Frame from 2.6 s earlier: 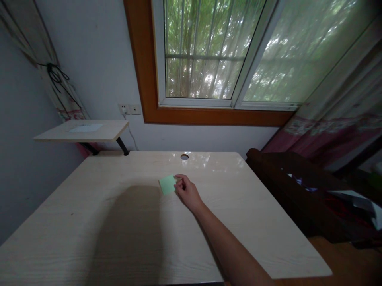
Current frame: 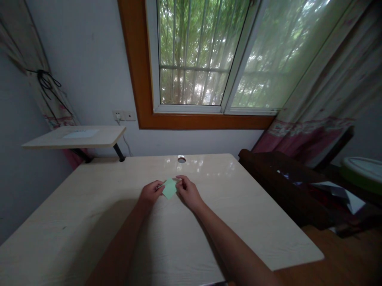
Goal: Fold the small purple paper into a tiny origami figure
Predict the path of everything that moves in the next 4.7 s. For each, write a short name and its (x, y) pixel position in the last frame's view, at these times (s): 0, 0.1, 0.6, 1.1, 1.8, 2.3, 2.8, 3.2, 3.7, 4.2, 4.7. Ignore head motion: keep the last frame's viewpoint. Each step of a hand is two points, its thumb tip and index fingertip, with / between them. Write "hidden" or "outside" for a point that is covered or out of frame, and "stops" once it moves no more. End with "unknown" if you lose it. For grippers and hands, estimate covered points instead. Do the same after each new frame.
small green square paper: (169, 188) (169, 189) (170, 189) (169, 189) (169, 188) (169, 187) (168, 187) (160, 195) (150, 197) (148, 196) (148, 201)
left hand: (164, 187)/(165, 188) (164, 187)/(165, 188) (164, 186)/(165, 187) (164, 186)/(165, 186) (164, 184)/(165, 185) (164, 184)/(163, 181) (161, 184)/(162, 180) (153, 191)/(156, 186) (142, 199)/(144, 193) (138, 196)/(141, 193) (138, 197)/(142, 196)

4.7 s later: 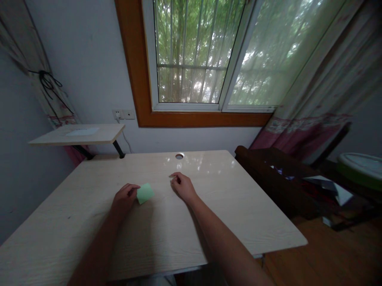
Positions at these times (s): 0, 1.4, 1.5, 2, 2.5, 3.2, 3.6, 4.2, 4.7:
small green square paper: (145, 193) (146, 193) (147, 193) (148, 192) (158, 185) (165, 182) (165, 184) stops
left hand: (136, 190)/(140, 188) (137, 190)/(140, 188) (137, 190)/(140, 188) (138, 190)/(142, 185) (150, 183)/(153, 181) (157, 180)/(158, 177) (159, 181)/(160, 180) (160, 183)/(160, 184) (160, 183)/(161, 185)
right hand: (175, 181)/(171, 177) (175, 182)/(170, 178) (174, 182)/(170, 178) (171, 183)/(168, 182) (165, 187)/(165, 186) (172, 181)/(173, 182) stops

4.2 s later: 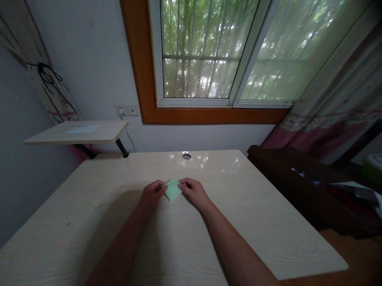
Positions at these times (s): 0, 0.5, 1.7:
small green square paper: (173, 190) (173, 190) (153, 187)
left hand: (167, 187)/(167, 188) (167, 187)/(167, 189) (146, 183)/(146, 175)

